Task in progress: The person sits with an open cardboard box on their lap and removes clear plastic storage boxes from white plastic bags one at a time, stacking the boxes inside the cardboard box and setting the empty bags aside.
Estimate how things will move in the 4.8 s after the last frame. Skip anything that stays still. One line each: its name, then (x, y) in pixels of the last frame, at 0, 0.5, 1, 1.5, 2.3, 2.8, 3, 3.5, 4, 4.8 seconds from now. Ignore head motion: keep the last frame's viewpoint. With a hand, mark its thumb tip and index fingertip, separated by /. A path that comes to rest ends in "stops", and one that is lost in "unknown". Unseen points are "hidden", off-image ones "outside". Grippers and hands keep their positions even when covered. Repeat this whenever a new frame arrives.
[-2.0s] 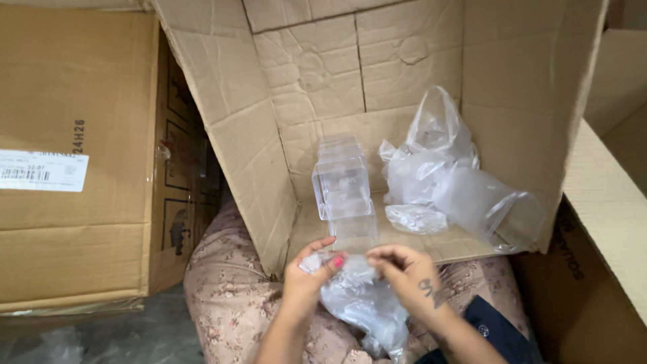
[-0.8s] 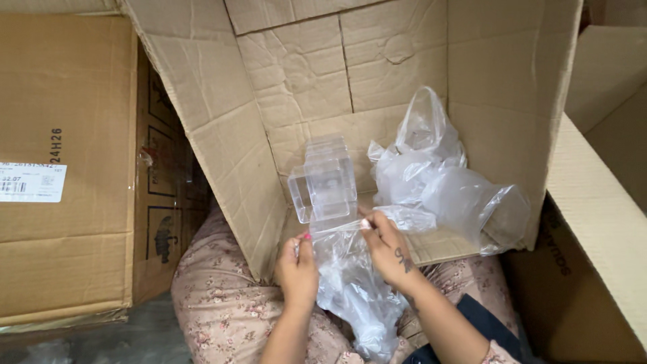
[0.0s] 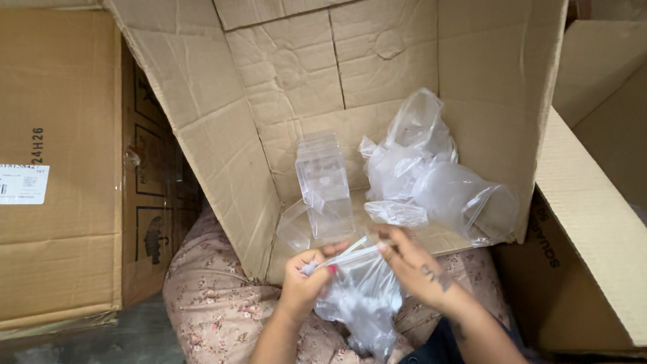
clear plastic bag: (357, 286) (347, 299) (363, 227) (431, 151) stops
clear plastic bag: hidden hidden hidden hidden (337, 273) (342, 287) (347, 293) (353, 300) (344, 271) (354, 277)
clear plastic box: (339, 243) (338, 255) (397, 196) hidden hidden hidden hidden hidden hidden hidden
left hand: (327, 268)/(320, 276) (316, 259)/(308, 271) (304, 245)/(293, 238) (322, 254)/(308, 232) (311, 258)/(296, 227) (330, 260)/(332, 253) (331, 256)/(335, 259) (311, 253)/(320, 258) (308, 226)/(301, 233) (309, 222)/(310, 218)
right hand: (379, 248)/(373, 235) (365, 251)/(348, 242) (459, 151)/(441, 150) (384, 226)/(392, 200) (353, 251)/(364, 220) (352, 257)/(348, 250) (357, 255)/(350, 259) (389, 223)/(379, 245) (377, 219)/(366, 226) (363, 220)/(364, 204)

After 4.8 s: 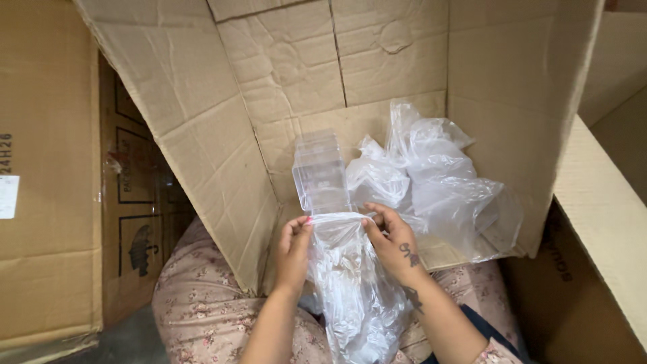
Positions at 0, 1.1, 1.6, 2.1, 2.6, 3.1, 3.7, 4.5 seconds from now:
clear plastic bag: (354, 283) (368, 303) (394, 261) (403, 246) (398, 255) (392, 258) (424, 287) (476, 177)
clear plastic box: (339, 241) (342, 277) (368, 240) (379, 235) (377, 237) (378, 248) (399, 294) (481, 177)
left hand: (308, 225)/(309, 220) (320, 224)/(327, 243) (332, 237)/(337, 232) (322, 228)/(334, 231) (327, 234)/(331, 227) (334, 249)/(336, 248) (357, 232)/(352, 221) (309, 194)/(335, 134)
right hand: (364, 224)/(366, 206) (355, 245)/(348, 246) (392, 193)/(386, 197) (415, 203)/(408, 204) (415, 197)/(407, 202) (415, 208)/(401, 208) (460, 223)/(437, 215) (331, 195)/(370, 144)

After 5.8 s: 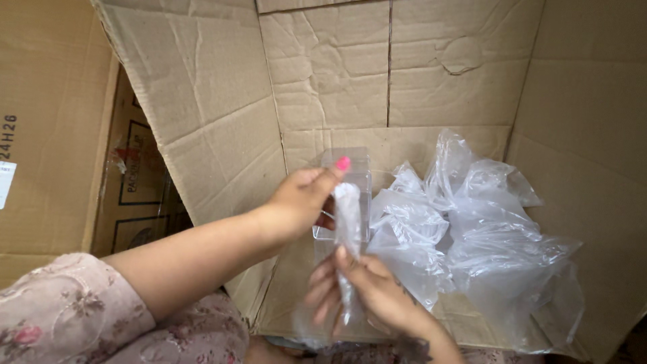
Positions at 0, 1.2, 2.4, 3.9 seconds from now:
clear plastic bag: (346, 248) (326, 283) (325, 280) (362, 270)
left hand: (347, 167)/(350, 198) (349, 237)/(332, 220) (346, 188)/(343, 197) (315, 199)/(323, 196)
right hand: (343, 249)/(318, 278) (361, 237)/(351, 235) (398, 213)/(385, 209) (382, 222)/(376, 211)

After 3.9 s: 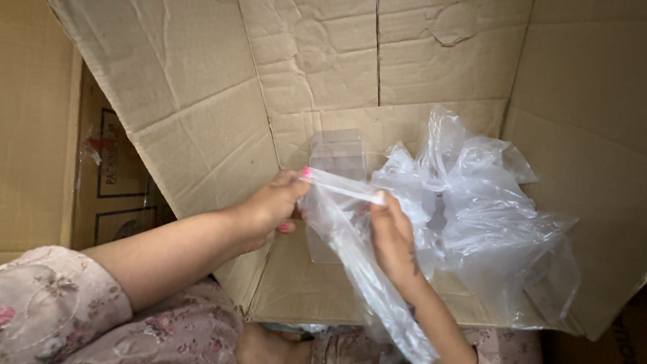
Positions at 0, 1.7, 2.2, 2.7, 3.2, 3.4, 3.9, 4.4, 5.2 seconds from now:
bundle of white plastic bags: hidden outside outside outside (288, 290) (301, 286) (308, 260) (284, 238) (299, 254)
clear plastic bag: (359, 253) hidden (447, 180) stops
left hand: (307, 183)/(315, 180) (338, 197)/(346, 196) (342, 201)/(349, 202) (345, 205)/(351, 205) (339, 276)/(366, 232) (325, 273)/(367, 214) (323, 226)/(331, 198) (310, 198)/(310, 183) (321, 226)/(318, 204)

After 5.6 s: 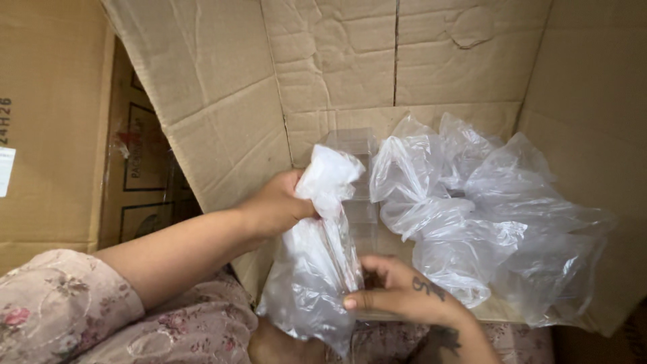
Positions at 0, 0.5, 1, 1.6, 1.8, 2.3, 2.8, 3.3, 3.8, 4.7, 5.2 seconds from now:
bundle of white plastic bags: (311, 243) (307, 246) (306, 252) (300, 257) (298, 257) (304, 254) (304, 292) (295, 247) (292, 267) (306, 265) (339, 244)
clear plastic bag: (339, 273) (328, 276) (346, 282) (341, 298) (358, 303) (387, 290) (363, 275) (341, 280) (340, 295) (470, 170) (470, 170)
left hand: (330, 213)/(332, 191) (328, 199)/(325, 189) (336, 218)/(334, 223) (332, 229)/(335, 211) (338, 221)/(339, 217) (329, 213)/(331, 203) (322, 219)/(321, 230) (325, 202)/(324, 207) (335, 226)/(340, 222) (306, 188)/(300, 188) (345, 174)/(334, 165)
right hand: (350, 296)/(347, 279) (342, 270)/(345, 245) (371, 242)/(368, 228) (361, 241)/(355, 246) (372, 232)/(362, 243) (414, 232)/(415, 236) (368, 224)/(365, 212) (375, 227)/(370, 213) (373, 236)/(364, 237) (420, 211)/(438, 194) (354, 179)/(388, 145)

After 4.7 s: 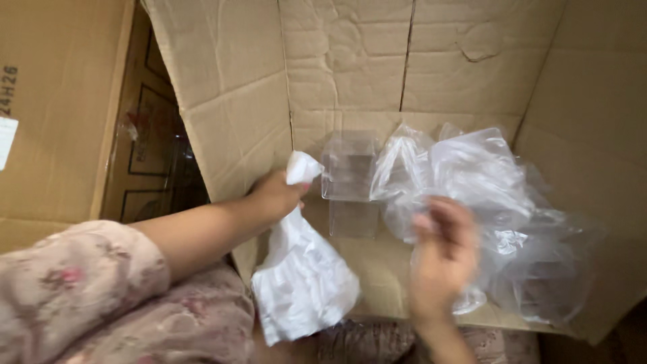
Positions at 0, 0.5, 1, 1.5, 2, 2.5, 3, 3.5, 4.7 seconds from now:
stack of clear plastic boxes: (350, 167) (355, 163) (369, 169) (350, 227) (355, 219) stops
bundle of white plastic bags: (301, 263) (335, 245) (341, 240) (303, 272) (325, 247) (329, 239) (348, 227) (315, 254) (305, 276)
left hand: (306, 187)/(299, 186) (345, 175)/(333, 166) (351, 188)/(348, 179) (317, 260)/(326, 240) (324, 226)/(345, 203) (364, 202)/(361, 196) (348, 217)/(352, 192) (341, 205)/(346, 186) (345, 242)/(339, 214)
right hand: (422, 215)/(440, 200) (354, 180)/(390, 149) (358, 192)/(392, 144) (342, 277)/(382, 209) (373, 252)/(381, 227) (319, 308)/(338, 246) (343, 265)/(359, 242) (313, 307)/(300, 282) (333, 322)/(339, 335)

